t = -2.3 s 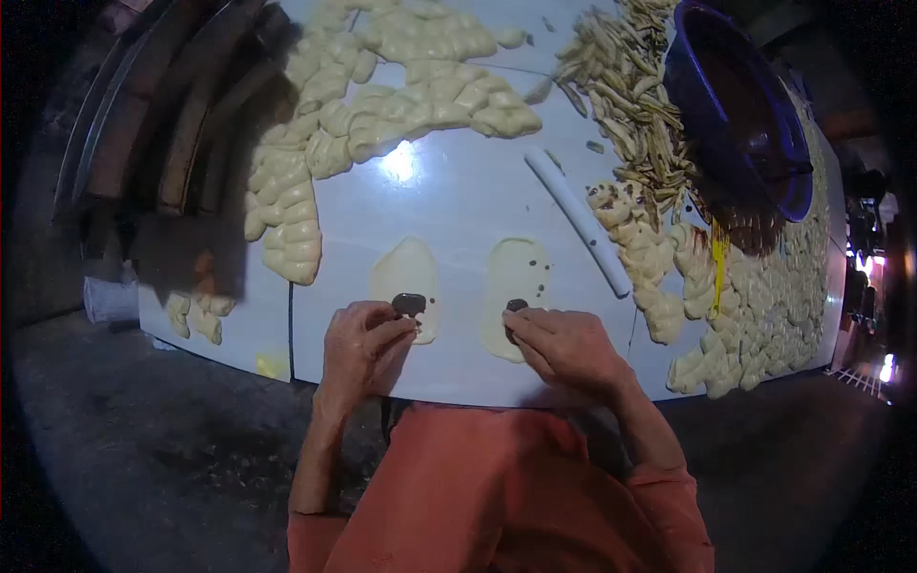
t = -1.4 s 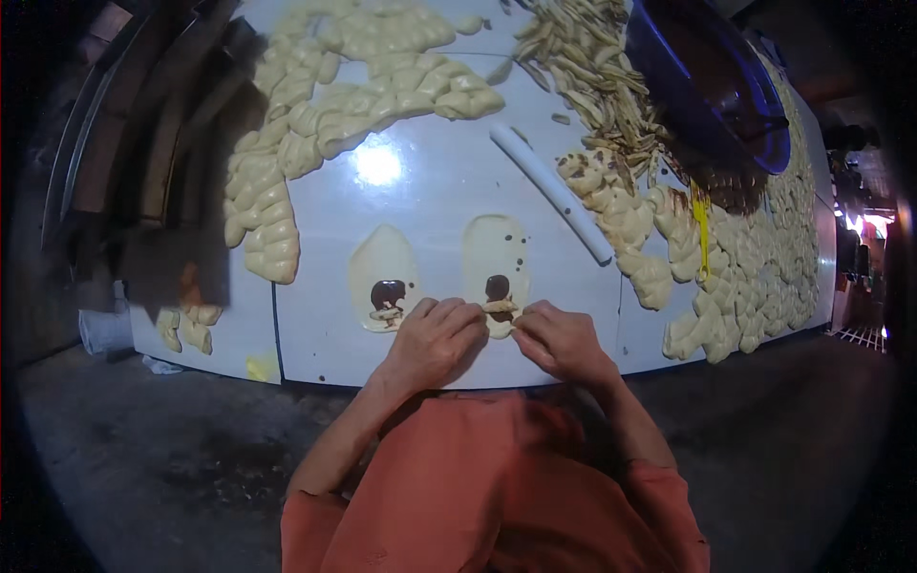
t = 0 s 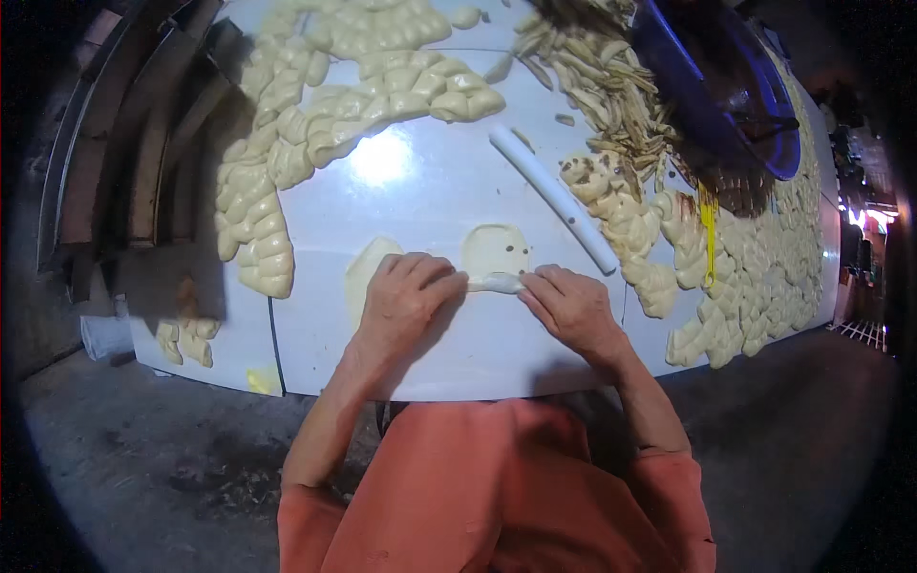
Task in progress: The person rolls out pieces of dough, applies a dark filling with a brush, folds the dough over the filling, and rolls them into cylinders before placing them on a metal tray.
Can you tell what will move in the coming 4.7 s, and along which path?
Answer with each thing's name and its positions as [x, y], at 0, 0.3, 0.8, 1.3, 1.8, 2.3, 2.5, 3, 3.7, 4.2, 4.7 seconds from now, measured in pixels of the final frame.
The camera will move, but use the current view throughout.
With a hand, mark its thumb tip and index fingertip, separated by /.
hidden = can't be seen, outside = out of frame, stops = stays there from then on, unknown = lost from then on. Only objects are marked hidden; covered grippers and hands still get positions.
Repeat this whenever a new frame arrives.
filled dough sheet with chocolate spots: [496, 264] [498, 262] [498, 264] [501, 252] [498, 238] [497, 225] [501, 228] [505, 315] [470, 326] stops
filled dough sheet: [367, 275] [367, 275] [367, 275] [367, 275] [367, 275] [367, 275] [367, 275] [367, 275] [332, 312] [326, 296] [322, 291]
left hand: [453, 290]/[460, 278] [474, 296]/[476, 258] [483, 297]/[470, 223] [472, 277]/[476, 261] [462, 256]/[469, 239] [465, 233]/[474, 211] [476, 239]/[480, 219] [492, 330]/[498, 313] [387, 346]/[380, 335] [359, 315]/[359, 302] [367, 311]/[362, 295]
right hand: [525, 295]/[524, 277] [523, 287]/[529, 246] [517, 307]/[517, 242] [524, 280]/[524, 260] [527, 259]/[525, 227] [520, 245]/[518, 209] [520, 247]/[517, 218] [539, 322]/[533, 299] [429, 339]/[429, 328] [434, 311]/[423, 288] [414, 298]/[412, 276]

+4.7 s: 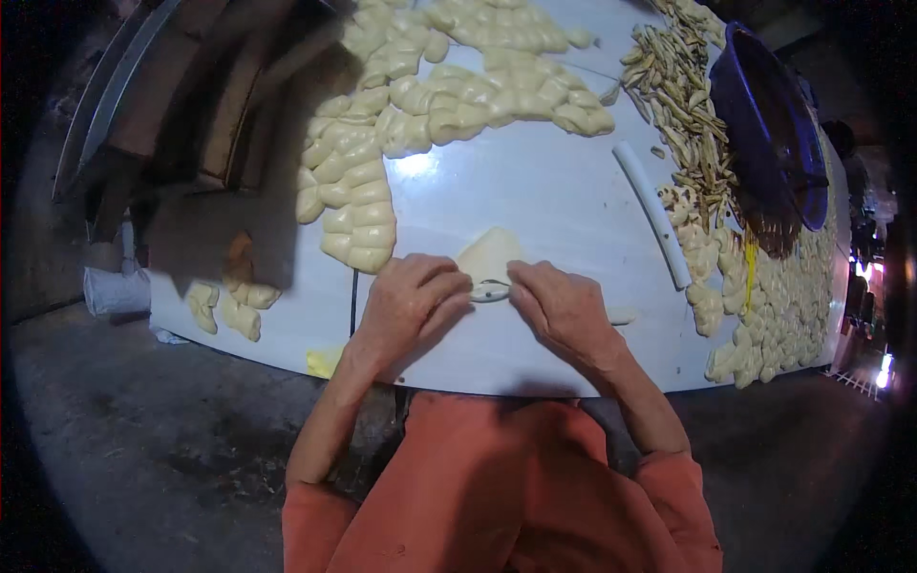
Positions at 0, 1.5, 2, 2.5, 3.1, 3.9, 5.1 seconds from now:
filled dough sheet with chocolate spots: [620, 315] [620, 315] [620, 315] [620, 315] [620, 315] [620, 315] [471, 279]
filled dough sheet: [490, 268] [491, 254] [494, 247] [491, 239] [494, 229] [610, 269] [459, 265]
left hand: [463, 300]/[461, 282] [482, 297]/[479, 223] [462, 264]/[462, 248] [460, 253]/[464, 234] [462, 242]/[471, 216] [563, 279]/[573, 263] [428, 291]/[422, 254]
right hand: [513, 292]/[514, 270] [511, 288]/[513, 230] [526, 264]/[527, 246] [522, 259]/[517, 237] [522, 240]/[519, 219] [620, 277]/[618, 265] [526, 231]/[506, 202]

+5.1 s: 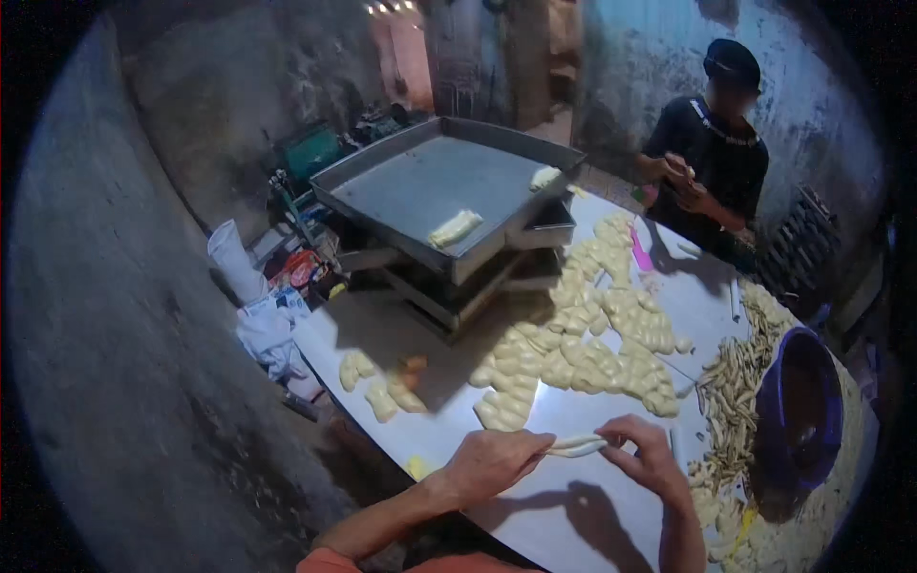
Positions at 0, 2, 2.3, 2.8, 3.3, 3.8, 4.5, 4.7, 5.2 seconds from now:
filled dough sheet with chocolate spots: [576, 451] hidden hidden hidden [418, 210] stops
filled dough sheet: [576, 441] hidden hidden hidden [415, 204] stops
plain dough piece: [407, 398] [407, 398] [407, 398] [407, 398] [401, 387] [529, 473] [551, 492] stops
white rolling pin: [676, 447] [676, 447] [676, 447] [676, 447] [676, 447] [676, 447] [676, 447] [676, 447] [655, 461]
left hand: [542, 454]/[551, 434] [369, 368]/[366, 345] [343, 402]/[341, 383] [407, 452]/[407, 429] [389, 402]/[395, 389] [402, 399]/[407, 383] [517, 530]/[541, 490] [524, 541]/[546, 498] [515, 540]/[535, 498]
right hand: [603, 449]/[601, 430] [419, 510]/[435, 471] [557, 537]/[596, 513] [595, 557]/[631, 545] [406, 403]/[416, 393] [534, 477]/[532, 476] [519, 533]/[553, 497] [552, 526]/[575, 497] [650, 509]/[666, 493]

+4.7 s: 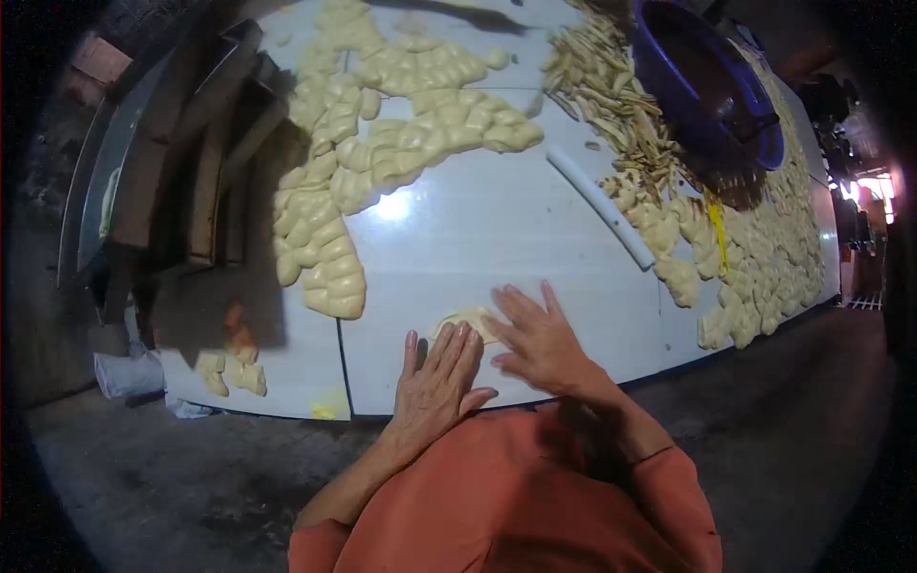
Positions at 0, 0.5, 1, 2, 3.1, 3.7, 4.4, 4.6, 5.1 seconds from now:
plain dough piece: [470, 325] [467, 321] [467, 321] [467, 321] [467, 321] [464, 306] stops
plain dough piece: [236, 322] [236, 322] [236, 322] [236, 322] [236, 322] [236, 322] [236, 322] [250, 320] [291, 304]
white rolling pin: [602, 206] [559, 213] [468, 298] [479, 369] [474, 235] [558, 206] stops
left hand: [489, 386]/[469, 329] [478, 394]/[454, 342] [442, 286]/[414, 247] [464, 388]/[443, 344] [404, 222]/[393, 184] [492, 380]/[463, 330] [266, 367]/[239, 352] [247, 337]/[227, 330] [270, 333]/[261, 324]
right hand: [501, 353]/[498, 304] [595, 264]/[601, 237] [493, 267]/[502, 225] [507, 381]/[492, 350] [506, 258]/[495, 221] [500, 389]/[480, 335] [288, 341]/[284, 323] [250, 309]/[238, 292] [291, 305]/[289, 298]

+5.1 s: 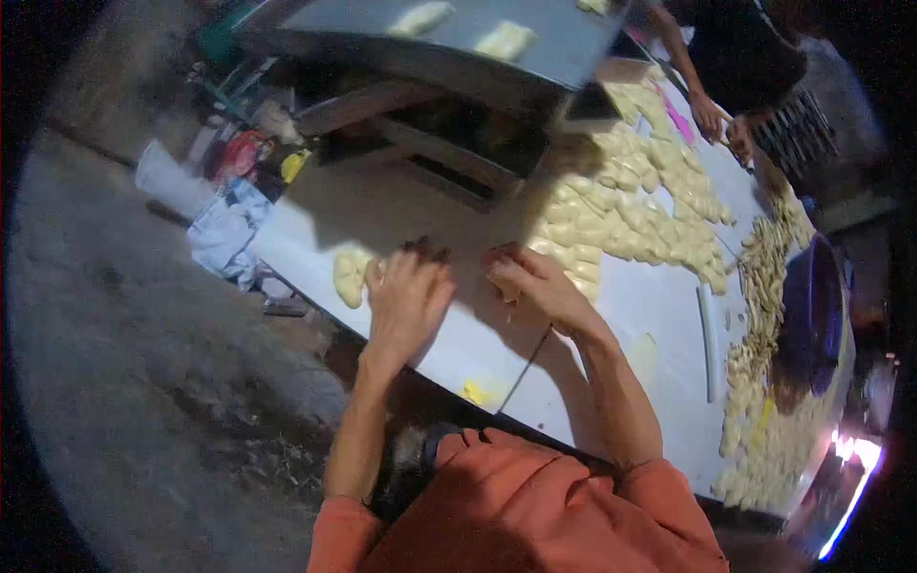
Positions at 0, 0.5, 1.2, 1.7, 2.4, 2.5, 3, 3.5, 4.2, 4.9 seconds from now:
plain dough piece: [504, 281] [667, 407] [673, 400] stops
white rolling pin: [709, 342] [709, 342] [709, 342] [701, 328] [684, 365] [685, 355] [675, 398] [661, 436] [686, 348] [714, 338]
left hand: [445, 285]/[435, 269] [599, 397]/[611, 369] [637, 436]/[656, 393] [639, 450]/[654, 408] [669, 340]/[669, 304] [671, 326]/[675, 290] [664, 379]/[674, 341] [634, 441]/[644, 404] [691, 284]/[698, 255] [639, 405]/[641, 358]
right hand: [497, 280]/[491, 270] [663, 413]/[664, 394] [640, 444]/[660, 403] [689, 353]/[704, 333] [689, 351]/[707, 326] [692, 351]/[707, 322] [672, 405]/[686, 373] [655, 442]/[670, 416] [696, 344]/[711, 311] [720, 393]/[732, 377]

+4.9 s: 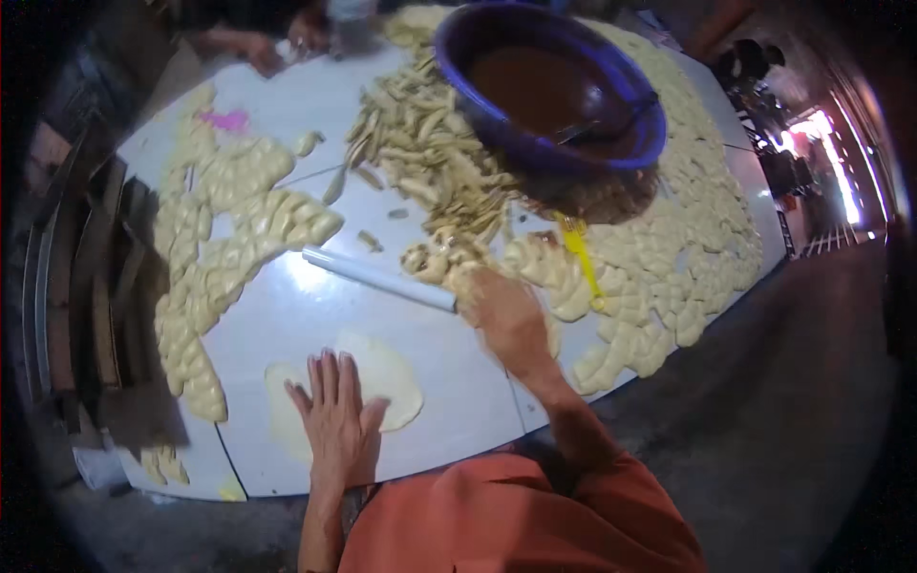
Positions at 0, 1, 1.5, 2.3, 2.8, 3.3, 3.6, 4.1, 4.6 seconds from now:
yellow plastic spatula: [579, 252] [533, 137] [550, 140] [422, 377] [419, 385] [434, 375] [462, 313] [549, 147] [564, 140]
left hand: [383, 397]/[342, 357] [374, 424]/[332, 402] [374, 427]/[336, 406] [383, 419]/[336, 401] [405, 421]/[375, 396] [405, 431]/[394, 418] [396, 434]/[388, 426] [393, 437]/[389, 434] [393, 434]/[384, 429]
right hand: [468, 310]/[473, 276] [561, 132]/[557, 126] [566, 138]/[563, 150] [454, 358]/[450, 348] [453, 387]/[457, 383] [464, 380]/[463, 370] [496, 320]/[491, 321] [570, 141]/[571, 132] [580, 141]/[579, 146]

